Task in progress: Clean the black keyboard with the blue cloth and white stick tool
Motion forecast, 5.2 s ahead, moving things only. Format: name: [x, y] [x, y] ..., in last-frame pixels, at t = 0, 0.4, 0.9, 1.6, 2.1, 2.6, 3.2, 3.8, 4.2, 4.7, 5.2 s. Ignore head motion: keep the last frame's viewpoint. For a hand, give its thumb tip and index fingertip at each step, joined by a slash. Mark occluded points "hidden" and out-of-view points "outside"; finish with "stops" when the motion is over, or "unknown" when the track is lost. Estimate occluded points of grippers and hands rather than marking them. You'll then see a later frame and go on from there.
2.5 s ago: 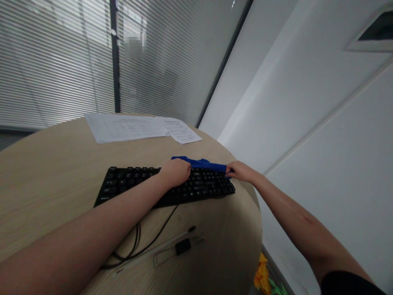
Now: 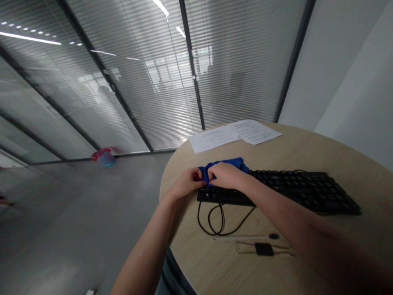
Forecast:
blue cloth: [222, 166] [222, 164] [221, 164] [221, 164] [220, 164] [210, 171] [216, 169] [217, 169] [217, 170] stops
left hand: [206, 184]/[200, 180] [205, 184]/[199, 183] [203, 180]/[197, 184] [202, 184]/[197, 189] [201, 185]/[198, 188] [201, 184]/[196, 187] [214, 180]/[209, 181] [218, 180]/[215, 171] [216, 185]/[217, 161] [216, 184]/[224, 165] [215, 185]/[224, 166]
right hand: [212, 182]/[211, 181] [209, 183]/[210, 182] [213, 183]/[212, 181] [213, 183]/[212, 181] [211, 183]/[211, 180] [216, 178]/[216, 177] [222, 184]/[222, 180] [222, 184]/[223, 180] stops

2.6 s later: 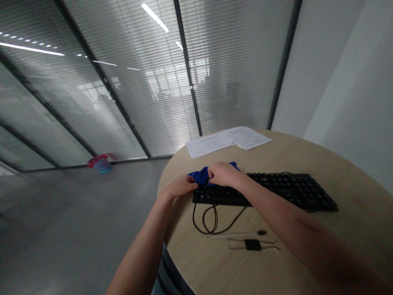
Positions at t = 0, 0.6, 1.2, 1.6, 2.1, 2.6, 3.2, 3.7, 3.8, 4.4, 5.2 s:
blue cloth: [205, 175] [211, 172] [212, 173] [211, 174] [211, 175] [211, 176] [216, 174] [220, 175] stops
left hand: [197, 187]/[192, 190] [209, 183]/[203, 184] [212, 183]/[210, 175] [210, 187]/[212, 165] [210, 186]/[218, 169] [210, 188]/[218, 170] [212, 184]/[217, 170] [220, 187]/[221, 183] [220, 188]/[221, 181] [218, 187]/[221, 178] [217, 186]/[220, 178]
right hand: [211, 182]/[211, 180] [216, 187]/[216, 183] [216, 186]/[218, 183] [217, 187]/[217, 183] [217, 187]/[218, 185] [217, 188]/[219, 185] [224, 184]/[224, 181] [228, 186]/[227, 184] stops

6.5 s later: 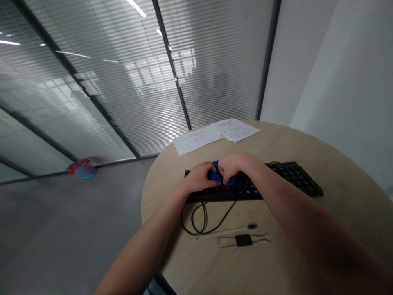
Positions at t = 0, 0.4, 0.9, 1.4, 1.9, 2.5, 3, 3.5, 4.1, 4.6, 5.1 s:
blue cloth: [217, 173] [218, 172] [219, 169] [218, 168] [219, 169] [219, 170] [216, 172] [217, 168] [234, 154] [318, 157] [273, 177]
left hand: [218, 183]/[217, 174] [216, 182]/[216, 173] [219, 183]/[216, 173] [217, 182]/[216, 172] [217, 183]/[216, 173] [219, 184]/[217, 173] [209, 186]/[214, 171] [211, 173]/[212, 170] [197, 158]/[200, 151] [189, 157]/[192, 158] [192, 158]/[191, 166]
right hand: [226, 184]/[227, 180] [225, 182]/[229, 179] [227, 183]/[226, 180] [226, 182]/[226, 179] [225, 183]/[226, 179] [225, 183]/[226, 180] [226, 183]/[228, 180] [224, 182]/[227, 179] [254, 113]/[259, 113] [268, 85]/[271, 77] [209, 181]/[206, 181]

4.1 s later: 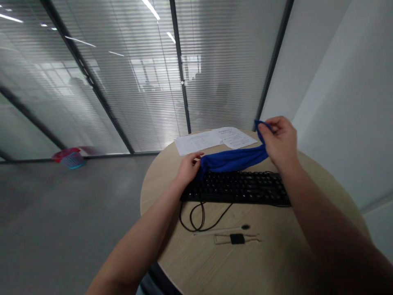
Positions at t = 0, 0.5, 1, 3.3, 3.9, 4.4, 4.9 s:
blue cloth: [235, 159] [307, 168] [267, 183] [263, 180] [275, 177] [271, 178] [271, 177]
left hand: [199, 159]/[202, 153] [190, 157]/[193, 159] [193, 159]/[192, 166] [199, 167]/[196, 171] [195, 160]/[194, 168] [197, 157]/[193, 166] [201, 157]/[198, 168]
right hand: [257, 125]/[261, 126] [272, 104]/[276, 98] [209, 182]/[206, 182] [262, 164]/[266, 162] [223, 174]/[222, 174] [222, 185]/[219, 187] [222, 185]/[218, 186]

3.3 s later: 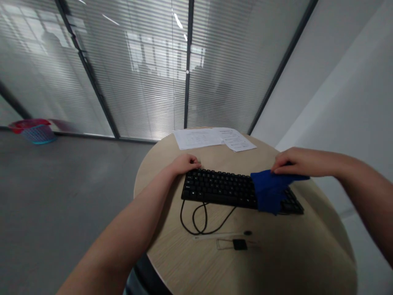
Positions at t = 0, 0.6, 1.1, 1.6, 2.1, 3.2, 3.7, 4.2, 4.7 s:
blue cloth: [270, 188] [282, 186] [276, 186] stops
left hand: [201, 166]/[196, 169] [198, 157]/[194, 166] [201, 154]/[194, 163] [204, 155]/[198, 166] [207, 157]/[201, 168] [211, 166]/[202, 170] [210, 166]/[202, 171] [212, 168]/[204, 171] [216, 171]/[206, 173]
right hand: [272, 172]/[275, 170] [229, 176]/[226, 176] [226, 188]/[222, 189] [225, 187]/[221, 187] [227, 187]/[222, 187] [231, 185]/[228, 184] [233, 185]/[229, 185] [233, 189]/[228, 189] [232, 190]/[225, 188]

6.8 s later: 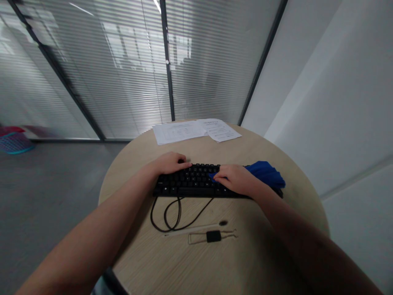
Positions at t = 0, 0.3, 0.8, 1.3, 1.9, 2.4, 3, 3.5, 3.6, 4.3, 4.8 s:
blue cloth: [261, 174] [265, 169] [263, 171] [268, 166] [265, 170] [263, 166] [258, 171] [293, 172] [312, 177] [299, 193] [287, 203]
right hand: [218, 179]/[216, 182] [225, 174]/[222, 177] [222, 179]/[220, 183] [229, 169]/[227, 172] [226, 179]/[225, 183] [233, 180]/[231, 183] [242, 181]/[239, 184] [301, 146]/[299, 149] [320, 136]/[319, 137] [245, 180]/[243, 182] [255, 180]/[255, 184]

